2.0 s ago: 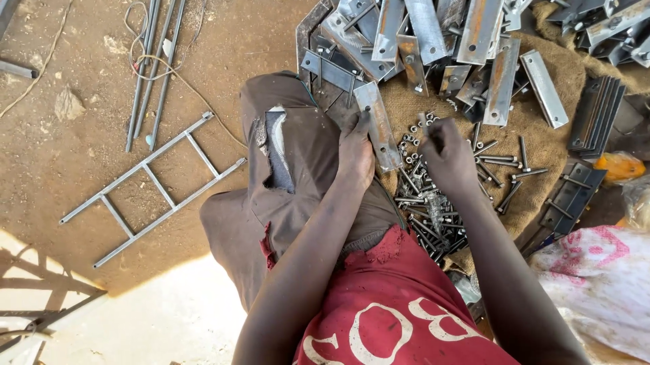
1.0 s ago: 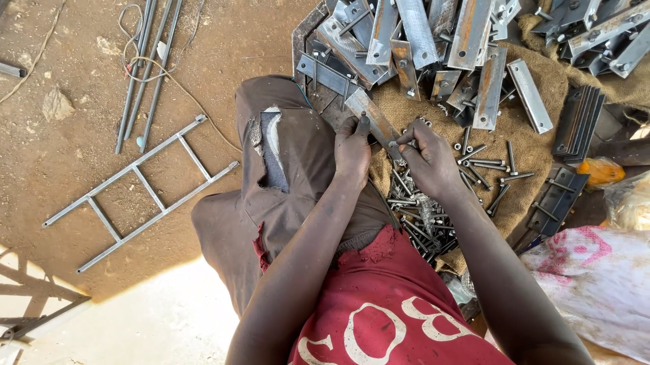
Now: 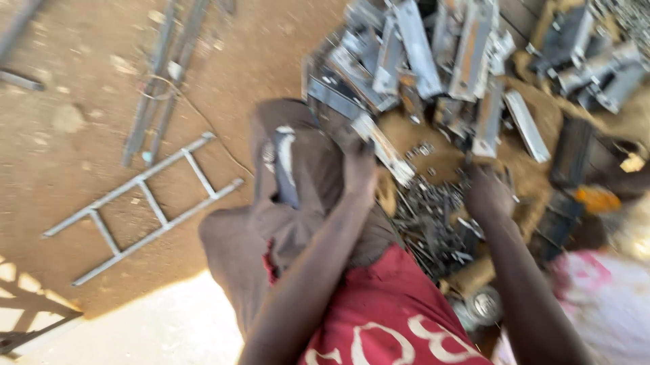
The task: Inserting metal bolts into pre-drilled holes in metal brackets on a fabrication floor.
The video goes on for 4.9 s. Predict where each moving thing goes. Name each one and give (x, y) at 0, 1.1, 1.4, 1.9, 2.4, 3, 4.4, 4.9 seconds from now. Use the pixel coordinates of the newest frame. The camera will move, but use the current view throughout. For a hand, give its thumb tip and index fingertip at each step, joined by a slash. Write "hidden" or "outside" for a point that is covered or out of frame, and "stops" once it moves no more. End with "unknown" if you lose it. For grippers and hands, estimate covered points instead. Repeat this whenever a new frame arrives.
steel angle bracket: (383, 149) (398, 179) (408, 174) (402, 169) (405, 166) (443, 59) (453, 42) (453, 42)
steel angle bracket: (527, 126) (527, 126) (527, 126) (527, 126) (527, 126) (527, 126) (486, 130) (419, 138)
steel bolt: (467, 162) (486, 189) (451, 160) (428, 168) (416, 161) hidden hidden hidden
left hand: (372, 140)/(371, 136) (387, 171)/(385, 164) (405, 166)/(403, 161) (404, 169)/(407, 167) (405, 170)/(404, 170) (392, 157)/(400, 161) (410, 150)/(415, 152) (399, 137)/(402, 140)
right hand: (473, 188)/(469, 168) (482, 197)/(487, 202) (451, 170)/(449, 159) (421, 170)/(424, 166) (412, 176)/(427, 145) (458, 98)/(483, 55) (474, 160)/(483, 145) (411, 169)/(428, 150)

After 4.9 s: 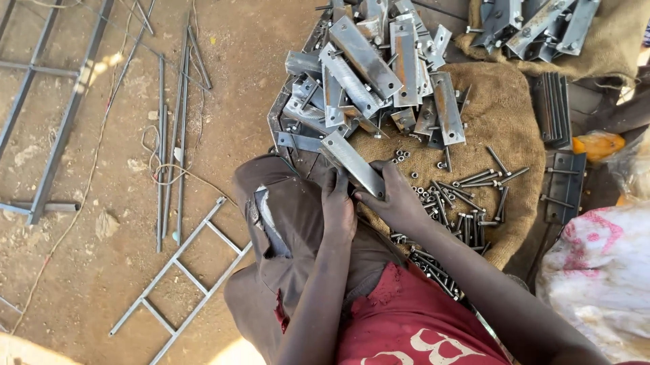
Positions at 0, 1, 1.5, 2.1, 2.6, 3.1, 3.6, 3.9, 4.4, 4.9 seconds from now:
steel angle bracket: (353, 165) (340, 172) (342, 174) (353, 180) (351, 179) (349, 175) (344, 169) (351, 166) (357, 164) (446, 98)
steel bolt: (448, 159) (442, 154) (387, 176) (342, 156) (335, 163) (330, 162) (321, 167) (330, 165) (340, 165) hidden
steel bolt: hidden hidden hidden hidden hidden (478, 179) (365, 185) (359, 178) hidden hidden
left hand: (341, 165)/(346, 166) (321, 167)/(328, 174) (330, 170)/(330, 163) (343, 172)/(349, 181) (341, 172)/(347, 176) (341, 169)/(338, 165) (337, 167)/(341, 175) (339, 170)/(347, 173) (348, 171)/(356, 174) (343, 169)/(350, 171)
right hand: (359, 195)/(373, 169) (434, 164)/(450, 163) (393, 187)/(391, 187) (342, 167)/(342, 159) (371, 174)/(370, 153) (475, 182)/(474, 175) (370, 191)/(365, 181) (367, 191)/(370, 177) (352, 198)/(362, 155) (421, 129)/(455, 106)

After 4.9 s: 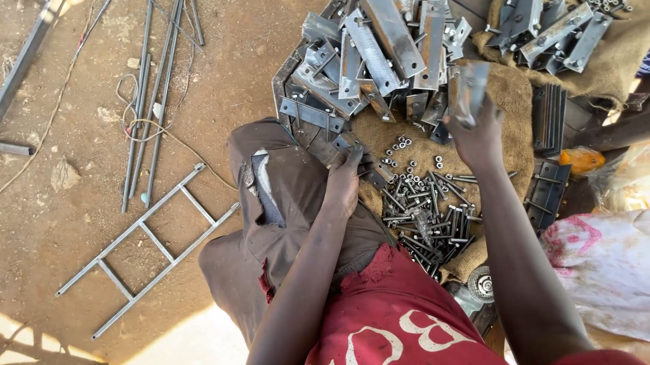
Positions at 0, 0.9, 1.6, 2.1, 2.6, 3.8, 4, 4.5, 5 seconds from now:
steel angle bracket: (467, 94) (444, 110) stops
steel angle bracket: hidden (561, 124) (396, 160) (349, 152) (340, 157) (364, 159) (365, 159) (362, 157) (362, 153)
flat dark steel plate: hidden hidden hidden (398, 142) (396, 157) stops
steel bolt: hidden hidden hidden hidden (387, 184) (357, 141) (358, 141) (352, 140) (355, 144)
steel bolt: hidden hidden hidden hidden hidden hidden (443, 181) (393, 173) (363, 186)
left hand: (358, 148)/(364, 151) (365, 149)/(372, 151) (387, 149)/(381, 154) (356, 138)/(337, 141) (335, 137)/(322, 142) (362, 153)/(361, 152) (363, 154)/(362, 153) (357, 152)/(357, 151) (356, 156)/(357, 156)
right hand: (445, 119)/(479, 103) (565, 138)/(566, 140) (414, 169)/(408, 179) (427, 145)/(423, 136) (391, 193)/(392, 195) (435, 174)/(436, 175) (450, 194)/(454, 188) (402, 181)/(404, 175) (360, 190)/(367, 171)

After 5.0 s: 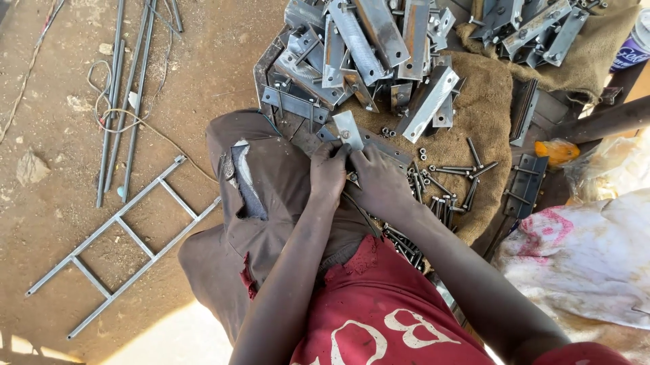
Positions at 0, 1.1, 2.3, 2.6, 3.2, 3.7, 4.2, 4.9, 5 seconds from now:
steel angle bracket: (352, 142) (363, 143) (419, 116) stops
steel angle bracket: hidden hidden (527, 102) (534, 116) (421, 115) (345, 152) (356, 155) (366, 150) (368, 155)
steel bolt: hidden hidden hidden hidden hidden hidden hidden (448, 159) (454, 145)
left hand: (346, 145)/(347, 146) (359, 147)/(359, 149) (357, 147)/(365, 148) (364, 147)/(370, 148) (373, 139)/(371, 133) (365, 129)/(323, 123) (369, 143)/(356, 148) (384, 129)/(353, 126) (381, 127)/(353, 127)
right hand: (351, 180)/(358, 161) (358, 175)/(375, 141) (517, 118)/(519, 124) (541, 125)/(544, 127) (432, 132)/(430, 129) (369, 153)/(367, 152) (457, 165)/(458, 160) (453, 158)/(452, 158) (451, 146)/(447, 142)

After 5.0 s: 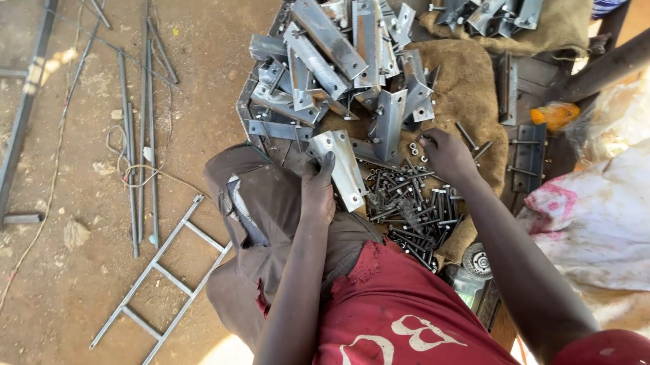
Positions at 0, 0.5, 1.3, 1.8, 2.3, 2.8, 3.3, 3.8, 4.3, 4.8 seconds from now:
steel angle bracket: (337, 171) (336, 167) (355, 171) (344, 163) (331, 159) (340, 156) (434, 73) (399, 62) stops
steel angle bracket: (350, 161) (350, 177) (330, 148) (332, 150) (335, 152) (335, 159) (335, 166) (332, 166) (332, 161) (325, 162)
steel bolt: (426, 140) (333, 152) (345, 154) (326, 150) (312, 152) (331, 153) hidden hidden hidden hidden
steel bolt: hidden (451, 135) (451, 135) (439, 137) (348, 171) hidden hidden hidden hidden hidden
left hand: (340, 144)/(321, 146) (333, 159)/(330, 154) (341, 162)/(337, 163) (330, 158)/(326, 159) (318, 158)/(313, 160) (332, 160)/(328, 161) (321, 155)/(326, 161) (312, 156)/(317, 158) (328, 156)/(319, 156) (313, 145)/(314, 150)
right hand: (422, 142)/(419, 138) (342, 148)/(337, 145) (346, 141)/(348, 124) (443, 150)/(448, 147) (354, 171)/(360, 165) (333, 182)/(347, 148) (406, 82)/(421, 81) (394, 109)/(400, 110) (345, 181)/(354, 174) (337, 168)/(339, 173)

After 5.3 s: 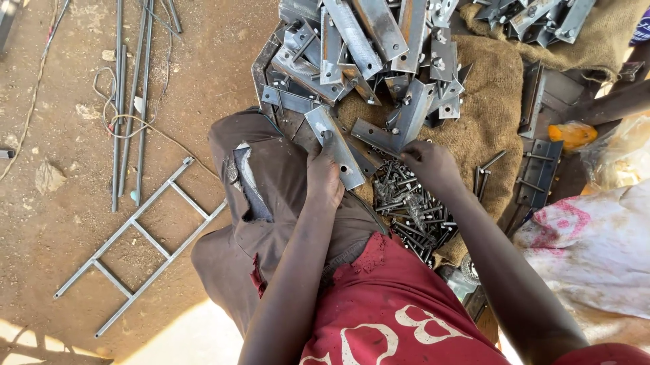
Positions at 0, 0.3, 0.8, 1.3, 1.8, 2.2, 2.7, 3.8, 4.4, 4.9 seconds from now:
steel angle bracket: (335, 147) (334, 146) (337, 144) (337, 145) (344, 143) (348, 145) (351, 149) (352, 153) (345, 148) (343, 147)
steel bolt: hidden hidden (392, 157) (384, 121) (347, 121) (339, 129) hidden (350, 136) (340, 130) (337, 129)
clear plastic scrap: (414, 208) (414, 208) (414, 208) (398, 104) (361, 113) (344, 112) (345, 107) (59, 335) (124, 317) hidden
left hand: (334, 130)/(334, 129) (332, 128)/(332, 128) (330, 130)/(332, 129) (331, 133)/(337, 131) (342, 138)/(347, 135) (346, 140)/(350, 135) (350, 140)/(344, 132) (352, 148)/(356, 147) (343, 144)/(346, 141) (343, 144)/(346, 145)
right hand: (401, 157)/(401, 152) (398, 174)/(390, 170) (405, 157)/(404, 155) (383, 128)/(377, 117) (345, 122)/(353, 117) (330, 138)/(343, 121) (352, 111)/(346, 81) (194, 309)/(153, 288) (336, 118)/(339, 119) (225, 245)/(179, 222)

